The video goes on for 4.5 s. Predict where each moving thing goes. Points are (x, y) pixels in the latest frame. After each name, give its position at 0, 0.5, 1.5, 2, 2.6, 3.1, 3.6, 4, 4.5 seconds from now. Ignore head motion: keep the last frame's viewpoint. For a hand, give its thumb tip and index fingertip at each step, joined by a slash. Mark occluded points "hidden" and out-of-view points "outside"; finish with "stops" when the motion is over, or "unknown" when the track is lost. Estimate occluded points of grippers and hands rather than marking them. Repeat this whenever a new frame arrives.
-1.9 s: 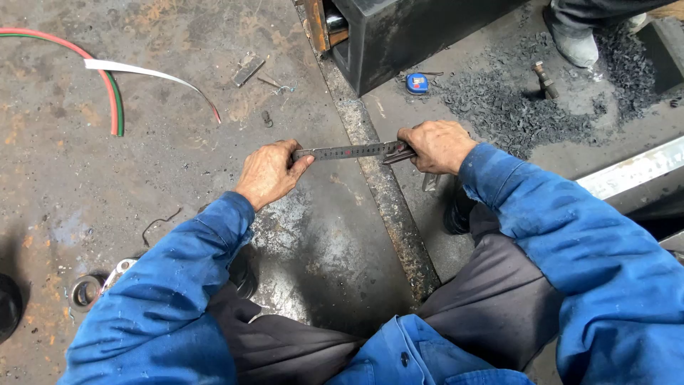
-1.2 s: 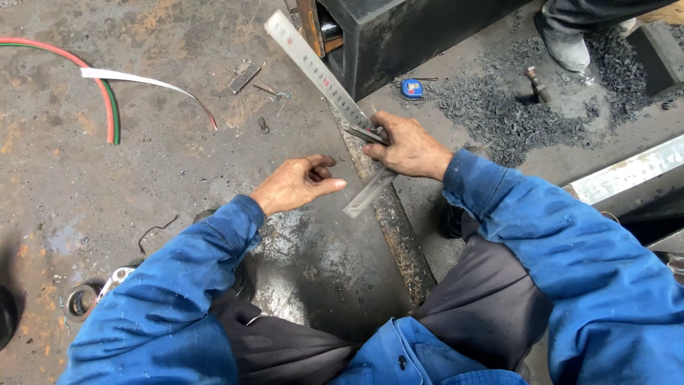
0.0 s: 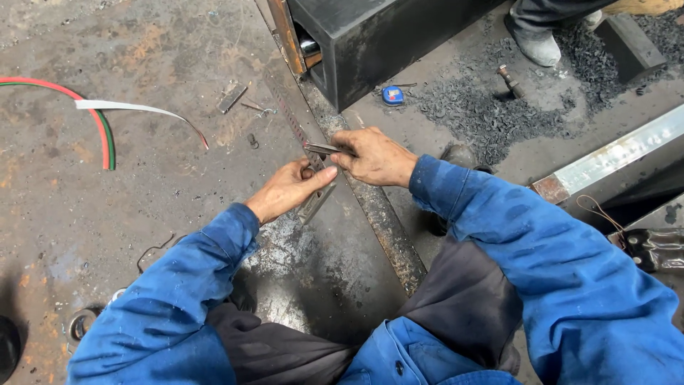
steel try square: (299, 134) (312, 136) (328, 159) (332, 159) (326, 142) (330, 140) stops
metal dividers: (336, 150) (348, 156) (369, 133) (360, 134) (357, 132) stops
left hand: (333, 174)/(320, 170) (317, 187)/(321, 164) (314, 174)/(318, 182) (317, 170)/(320, 181) (311, 159)/(317, 177) (319, 163)/(321, 178) stops
right hand: (332, 157)/(336, 150) (342, 162)/(341, 155) (370, 124)/(373, 124) (366, 121)/(368, 123) (370, 116)/(365, 104) stops

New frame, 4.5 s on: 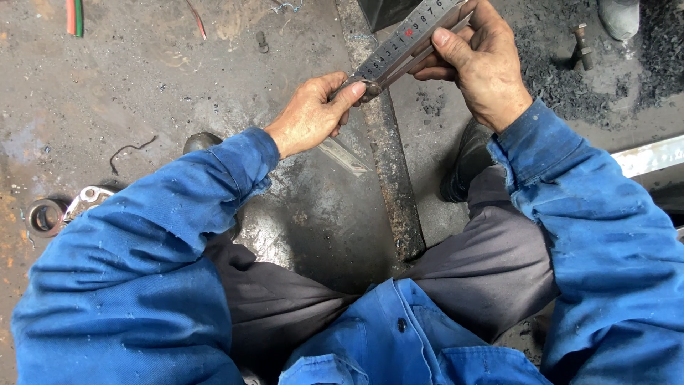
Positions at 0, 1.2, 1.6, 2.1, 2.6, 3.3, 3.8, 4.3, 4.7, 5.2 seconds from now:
steel try square: (385, 55) (384, 55) (385, 54) (384, 56) (386, 58) (392, 58) (383, 68) (372, 98) (385, 120) (371, 126)
metal dividers: (417, 53) (416, 53) (417, 53) (416, 55) (415, 60) (410, 68) (406, 99) (400, 101) (389, 105) (379, 113)
left hand: (361, 88)/(358, 104) (359, 87)/(358, 104) (359, 86)/(359, 103) (358, 88)/(361, 103) (360, 91)/(353, 109) (361, 85)/(350, 109) (360, 89)/(341, 99) (379, 131)/(368, 86) (374, 137)/(362, 124) (368, 142)/(355, 123)
right hand: (443, 32)/(442, 13) (442, 31)/(441, 12) (442, 31)/(442, 12) (442, 34)/(442, 17) (443, 27)/(442, 22) (446, 32)/(436, 36) (422, 91)/(429, 96) (410, 96)/(413, 97) (410, 96)/(415, 89) (406, 103)/(415, 97)

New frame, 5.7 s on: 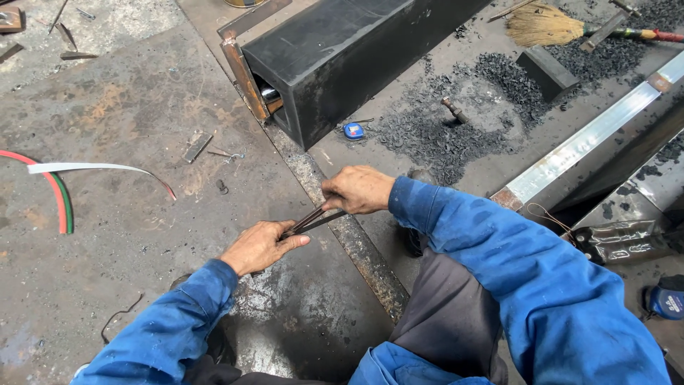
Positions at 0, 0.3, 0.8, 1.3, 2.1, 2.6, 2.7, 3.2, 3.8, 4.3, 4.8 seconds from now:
steel try square: (310, 226) (305, 228) (304, 229) (303, 228) (303, 220) (302, 221) (303, 221) (300, 221) (277, 163) (255, 179) (288, 202)
metal dividers: (308, 218) (310, 224) (313, 222) (309, 223) (309, 216) (308, 218) (308, 216) (309, 215) (313, 173) (291, 200) (291, 232)
left hand: (307, 241)/(297, 228) (314, 240)/(308, 226) (308, 240)/(300, 229) (312, 240)/(299, 229) (301, 229)/(290, 226) (305, 234)/(288, 227) (305, 233)/(288, 226) (304, 234)/(289, 225) (268, 188)/(247, 176) (294, 197)/(303, 191) (300, 215)/(301, 223)
right hand: (324, 210)/(332, 200) (322, 228)/(323, 218) (328, 218)/(328, 210) (326, 225)/(326, 215) (318, 225)/(319, 209) (319, 226)/(321, 212) (319, 225)/(323, 211) (320, 222)/(320, 213) (321, 188)/(329, 182) (298, 205)/(289, 202) (308, 216)/(295, 198)

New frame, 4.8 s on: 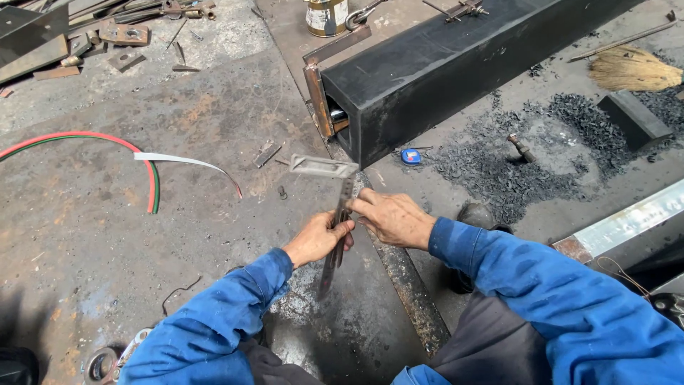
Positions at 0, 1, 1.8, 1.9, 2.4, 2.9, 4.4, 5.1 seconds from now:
steel try square: (343, 209) (339, 221) (329, 223) (329, 225) (334, 228) (331, 225) (337, 230) (338, 231)
metal dividers: (341, 237) (359, 215) (359, 211) (360, 212) (350, 218) (352, 213) (358, 213) (358, 213)
right hand: (359, 224)/(350, 206) (372, 222)/(367, 201) (391, 220)/(385, 199) (390, 220)/(385, 199) (370, 226)/(373, 216) (372, 223)/(376, 216) (371, 224)/(373, 212) (370, 224)/(373, 211)

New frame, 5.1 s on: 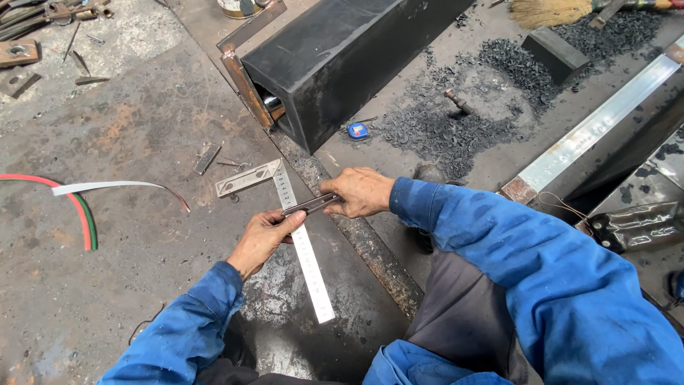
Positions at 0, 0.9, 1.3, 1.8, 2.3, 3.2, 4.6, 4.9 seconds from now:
steel try square: (297, 227) (303, 229) (300, 222) (291, 208) stops
metal dividers: (313, 204) (307, 210) (310, 211) (334, 181) (329, 167) (330, 166) (339, 163) (329, 168)
right hand: (326, 213)/(327, 199) (322, 217)/(327, 205) (323, 217)/(324, 206) (342, 193)/(344, 181) (338, 184)/(343, 170) (337, 183)/(345, 167) (343, 178)/(351, 165) (335, 184)/(345, 176)

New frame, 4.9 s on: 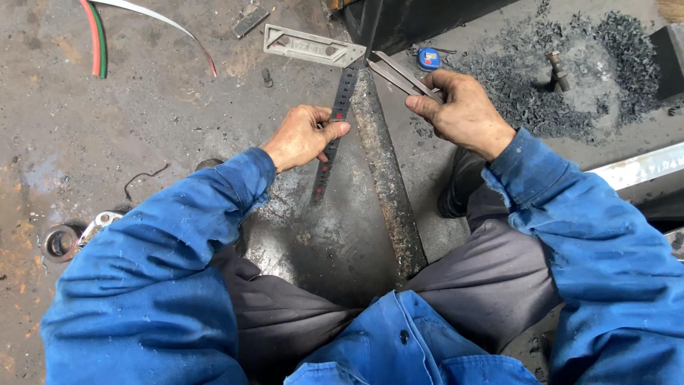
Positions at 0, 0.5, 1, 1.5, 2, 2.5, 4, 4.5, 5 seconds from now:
steel try square: (340, 110) (341, 110) (340, 111) (335, 111) (338, 119) (351, 120) (366, 171) (371, 166) (372, 162)
metal dividers: (407, 79) (404, 81) (410, 79) outside (403, 84) (389, 101) (393, 163) (400, 158) (401, 154)
left hand: (347, 127)/(344, 127) (348, 126)/(344, 126) (347, 123)/(340, 123) (344, 124)/(335, 126) (347, 135)/(336, 135) (361, 128)/(345, 151) (338, 147)/(334, 141) (334, 154)/(331, 145) (333, 158)/(326, 145)
right hand: (407, 102)/(419, 97) (403, 101)/(412, 98) (408, 99)/(418, 91) outside (390, 105)/(406, 98) (371, 115)/(373, 112) (397, 173)/(399, 164) (406, 167)/(405, 158) (408, 163)/(408, 153)

